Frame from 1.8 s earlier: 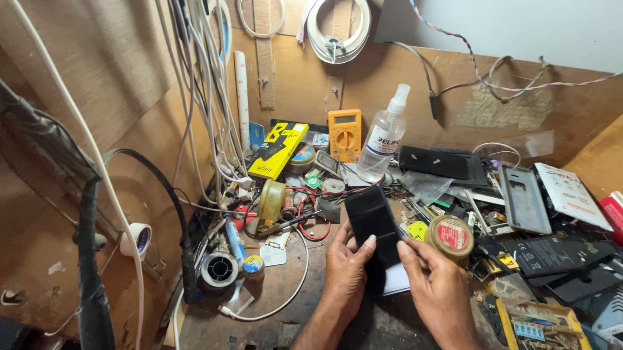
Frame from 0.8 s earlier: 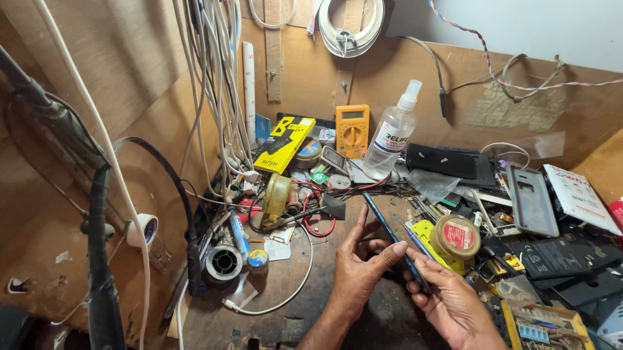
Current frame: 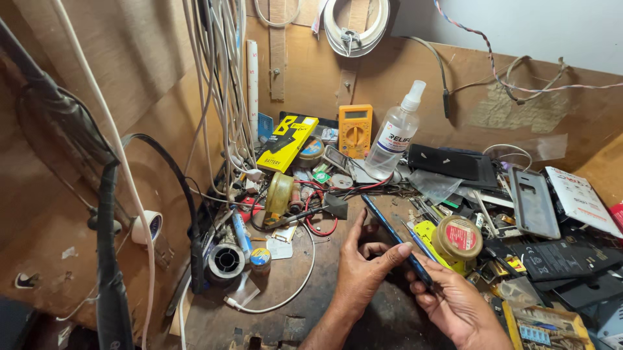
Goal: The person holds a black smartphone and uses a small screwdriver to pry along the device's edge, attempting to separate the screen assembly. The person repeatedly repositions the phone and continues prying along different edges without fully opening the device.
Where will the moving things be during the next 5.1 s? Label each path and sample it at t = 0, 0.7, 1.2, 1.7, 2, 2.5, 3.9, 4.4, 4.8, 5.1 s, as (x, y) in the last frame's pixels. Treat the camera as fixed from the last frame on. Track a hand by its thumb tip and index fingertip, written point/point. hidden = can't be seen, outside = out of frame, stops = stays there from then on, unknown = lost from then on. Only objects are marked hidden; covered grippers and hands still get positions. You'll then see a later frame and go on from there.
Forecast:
black smartphone with blue edge: (397, 241) (424, 261) (392, 233) (353, 211) stops
left hand: (405, 249)/(368, 212) (378, 238)/(376, 243) (407, 255)/(391, 247) (341, 203)/(355, 213) (342, 200)/(352, 212) (341, 194)/(356, 210) (352, 201)/(357, 216) (350, 199)/(356, 217) stops
right hand: (421, 265)/(408, 255) (444, 236)/(425, 236) (416, 168)/(410, 187) (384, 251)/(379, 242) (379, 248)/(377, 235) (375, 244)/(370, 237) (378, 237)/(381, 242) (446, 234)/(443, 229) (448, 238)/(454, 229) (430, 248)/(465, 210)

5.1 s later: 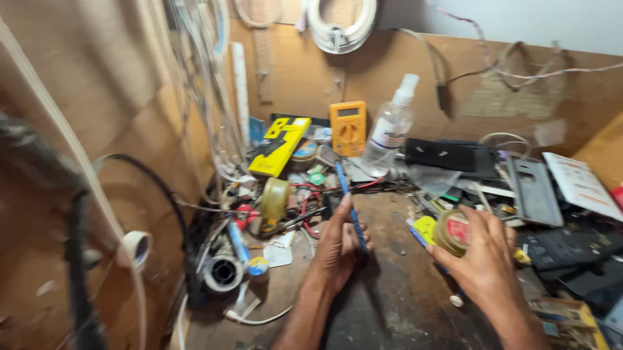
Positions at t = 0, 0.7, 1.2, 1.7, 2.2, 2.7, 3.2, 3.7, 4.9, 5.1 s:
round tin with red label: (455, 232) (469, 207) (391, 198) stops
yellow keypad phone: (425, 230) (425, 230) (425, 230) (439, 235) (487, 208) (465, 208) (420, 196) (423, 211) stops
yellow screwdriver bit box: (565, 326) (565, 326) (565, 326) (565, 326) (565, 326) (565, 326) (565, 326) (565, 326) (598, 341) (571, 322)
right hand: (432, 246)/(465, 205) (455, 216)/(477, 190) (402, 221)/(419, 205) (433, 251)/(454, 237) (496, 210)/(492, 207) (471, 205)/(475, 203) (416, 214)/(425, 207) outside outside outside/(613, 326)

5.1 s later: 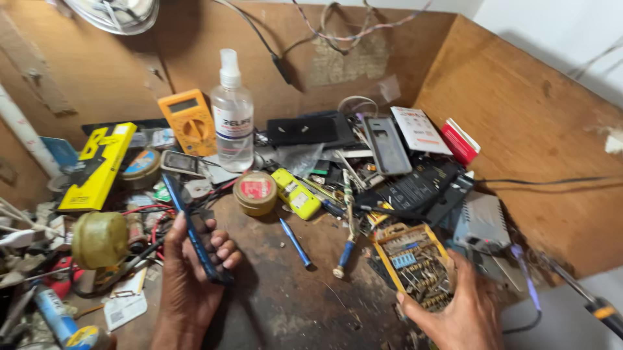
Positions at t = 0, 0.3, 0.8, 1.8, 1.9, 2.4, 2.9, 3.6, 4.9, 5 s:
yellow screwdriver bit box: (417, 267) (417, 274) (404, 273) stops
small yellow matchbox: (382, 209) (382, 209) (388, 199) (399, 180) (416, 158) (410, 178) (396, 188) (377, 201) stops
worn cleaning toothbrush: (348, 199) (348, 199) (348, 199) (348, 199) (348, 199) (348, 199) (348, 199) (346, 202) (394, 170) (386, 183)
flat black phone panel with printed text: (414, 190) (414, 190) (414, 190) (414, 190) (414, 190) (414, 190) (414, 190) (414, 190) (397, 193) hidden
right hand: (401, 297)/(455, 249) (406, 261)/(436, 235) (373, 205)/(370, 186) (387, 186)/(402, 159) (400, 167)/(415, 144) (401, 181)/(412, 160) (377, 210)/(377, 201) (339, 207)/(365, 202) (397, 180)/(406, 165) (375, 200)/(372, 190)

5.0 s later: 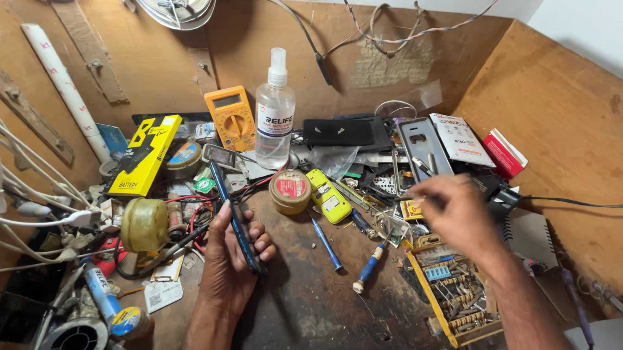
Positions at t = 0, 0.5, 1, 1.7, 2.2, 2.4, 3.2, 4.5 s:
black smartphone with blue edge: (236, 218) (266, 227) (276, 235) (168, 232) (211, 230) (222, 228) (227, 223) (250, 223)
blue screwdriver with white cap: (370, 266) (363, 256) (354, 258) stops
thin metal ejector pin: hidden hidden hidden hidden (277, 246) (273, 243) (247, 227) (276, 237)
left hand: (221, 207)/(248, 215) (267, 216)/(269, 226) (285, 240)/(280, 223) (146, 228)/(182, 215) (210, 224)/(221, 217) (223, 226)/(231, 216) (223, 211)/(236, 211) (266, 223)/(257, 216)
right hand: (414, 208)/(410, 198) (383, 249)/(383, 234) (372, 231)/(370, 219) (242, 260)/(230, 249) (284, 234)/(281, 227) (308, 238)/(298, 228) (264, 208)/(259, 198) (293, 232)/(292, 227)

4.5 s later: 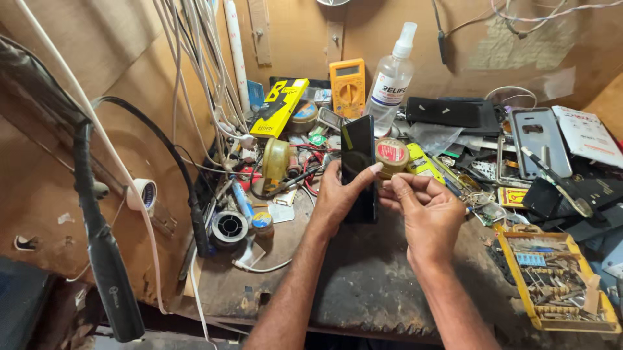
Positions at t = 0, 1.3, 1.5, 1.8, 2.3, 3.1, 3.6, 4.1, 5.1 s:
black smartphone with blue edge: (359, 169) (355, 169) (356, 169) (359, 170) (370, 177) (365, 177) (365, 177) (368, 181) (372, 183)
thin metal ejector pin: (382, 182) (371, 180) (371, 181) (374, 183) (443, 170) hidden hidden hidden hidden
left hand: (376, 169)/(364, 167) (366, 163)/(360, 168) (367, 163)/(359, 169) (375, 166)/(366, 172) (393, 179)/(364, 172) (390, 174)/(354, 164) (388, 177)/(348, 167) (394, 184)/(350, 170) (395, 186)/(353, 171)
right hand: (398, 180)/(397, 176) (382, 186)/(385, 183) (381, 185)/(385, 183) (384, 185)/(386, 185) (451, 185)/(451, 186) (468, 211)/(475, 214) (396, 208)/(399, 211) (398, 214)/(403, 218) (413, 217)/(410, 225)

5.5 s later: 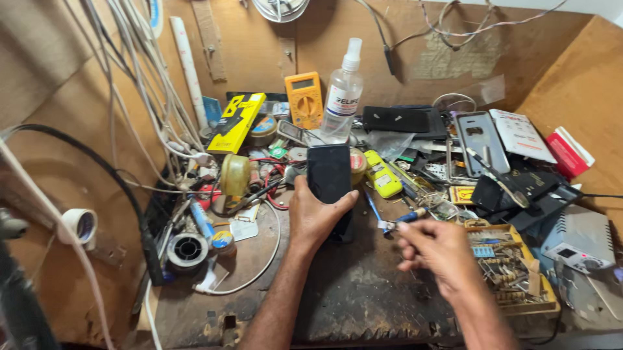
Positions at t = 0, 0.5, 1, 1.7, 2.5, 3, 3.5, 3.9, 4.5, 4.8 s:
black smartphone with blue edge: (330, 192) (327, 189) (310, 183) (314, 185) (311, 184) (312, 184) (311, 184) (311, 182) (313, 196) (313, 197)
small SIM card tray: (387, 226) (421, 234) stops
left hand: (354, 194)/(313, 182) (350, 188)/(319, 179) (321, 175)/(311, 162) (304, 174)/(314, 166) (298, 173)/(310, 168) (299, 172)/(314, 173) (295, 173)/(310, 173) (300, 172)/(308, 167) (321, 176)/(310, 171) (313, 173)/(305, 170)
right hand: (404, 229)/(400, 236) (433, 230)/(434, 242) (386, 200)/(389, 202) (352, 218)/(344, 217) (342, 219)/(338, 219) (337, 208)/(335, 206) (332, 202)/(328, 202) (334, 214)/(335, 203) (338, 227)/(341, 211) (328, 231)/(333, 223)

